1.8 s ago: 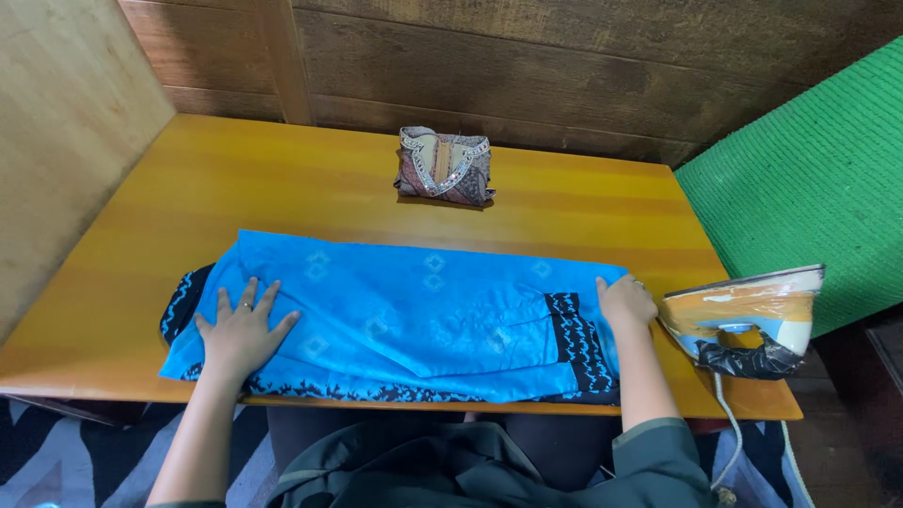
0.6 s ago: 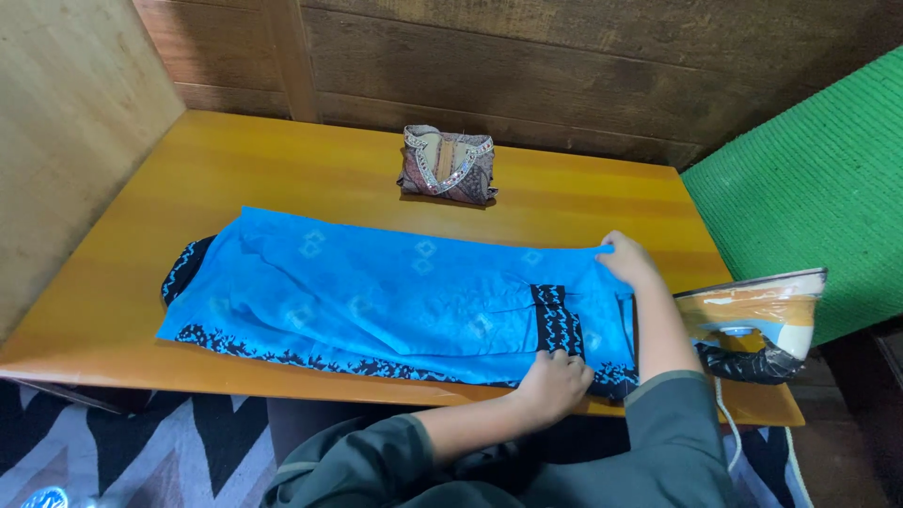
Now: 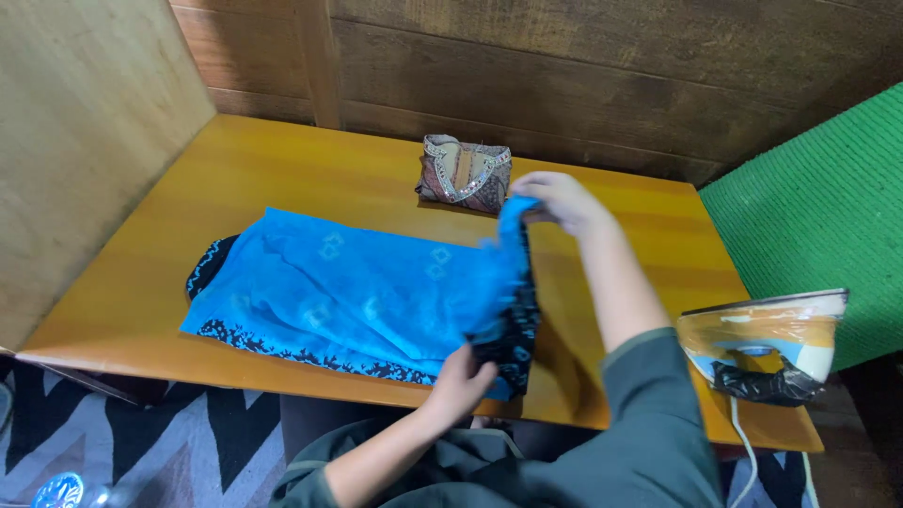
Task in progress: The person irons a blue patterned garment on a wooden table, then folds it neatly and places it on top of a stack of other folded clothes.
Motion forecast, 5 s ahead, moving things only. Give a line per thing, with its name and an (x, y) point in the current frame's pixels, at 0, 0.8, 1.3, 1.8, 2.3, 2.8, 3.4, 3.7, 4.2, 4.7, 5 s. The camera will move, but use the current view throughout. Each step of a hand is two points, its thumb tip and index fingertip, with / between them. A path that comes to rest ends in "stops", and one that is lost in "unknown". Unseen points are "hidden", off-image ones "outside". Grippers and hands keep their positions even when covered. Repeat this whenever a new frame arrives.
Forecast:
blue and black patterned shirt: (381, 301) (352, 309) (354, 311) (350, 311) (343, 309) (386, 300) (434, 309) (441, 316) (449, 317) (468, 303) (475, 298)
left hand: (492, 364)/(481, 366) (391, 374)/(391, 371) (293, 374)/(279, 377) (213, 330)/(194, 366) (217, 342)/(203, 348) (320, 323)/(309, 332) (473, 422)/(463, 389) (406, 287)/(405, 275) (449, 249)/(438, 238) (411, 268)/(396, 264) (414, 286)/(398, 298)
right hand: (512, 191)/(509, 190) (376, 224)/(377, 218) (360, 226)/(358, 224) (308, 227)/(309, 217) (274, 235)/(278, 229) (349, 193)/(339, 178) (519, 252)/(506, 236) (521, 321)/(522, 319) (491, 381)/(514, 398) (553, 274)/(550, 274) (546, 260)/(556, 261)

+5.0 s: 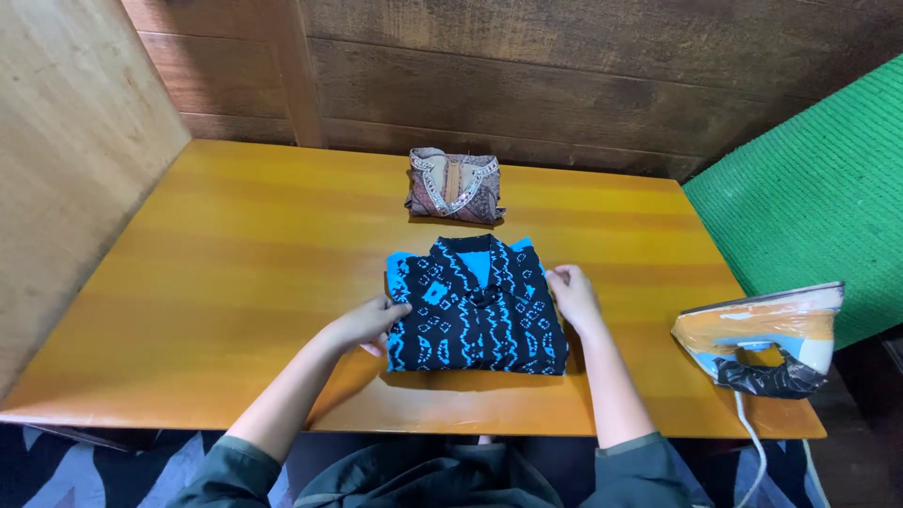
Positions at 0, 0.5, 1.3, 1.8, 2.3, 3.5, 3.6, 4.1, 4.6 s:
blue and black patterned shirt: (474, 310) (469, 311) (469, 317) (473, 318) (464, 308) (459, 289) stops
folded brown patterned garment: (454, 186) (454, 186) (454, 186) (454, 186) (454, 186) (454, 181) (455, 181) (474, 188) (459, 270)
left hand: (413, 308)/(398, 320) (402, 300)/(394, 303) (417, 300)/(380, 288) (410, 297)/(394, 293) (402, 280)/(391, 276) (439, 174)/(423, 180) (442, 178)/(427, 179) (455, 183)/(434, 183) (433, 274)/(408, 268)
right hand: (546, 270)/(555, 269) (537, 287)/(544, 285) (529, 298)/(547, 309) (520, 306)/(534, 301) (520, 294)/(536, 277) (476, 179)/(491, 185) (475, 179)/(486, 181) (500, 191)/(511, 184) (500, 274)/(518, 273)

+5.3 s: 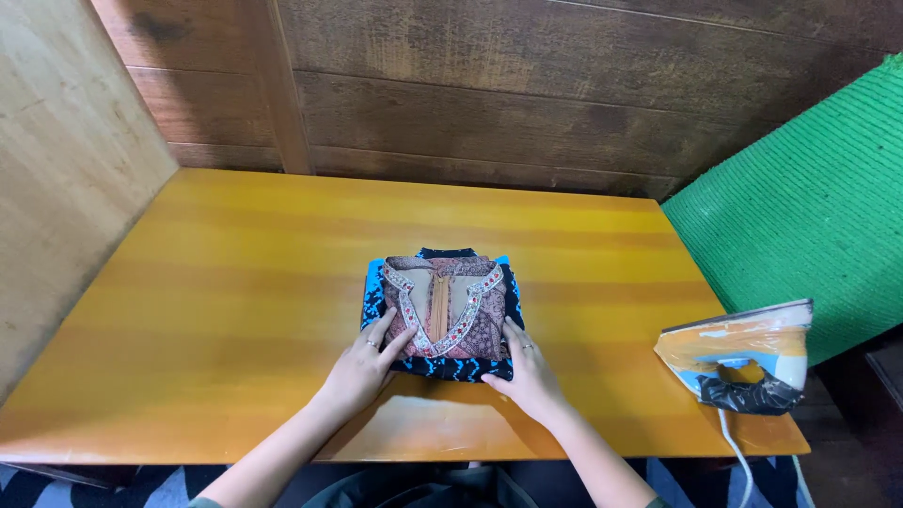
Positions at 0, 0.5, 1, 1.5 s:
blue and black patterned shirt: (443, 363) (439, 298) (442, 238) (440, 240)
folded brown patterned garment: (443, 305) (439, 251) (441, 198) (440, 199)
left hand: (392, 367)/(412, 328) (398, 308)/(416, 268) (405, 246)/(418, 210) (403, 267)/(391, 222)
right hand: (484, 376)/(503, 321) (478, 313)/(493, 268) (474, 249)/(486, 213) (476, 283)/(495, 242)

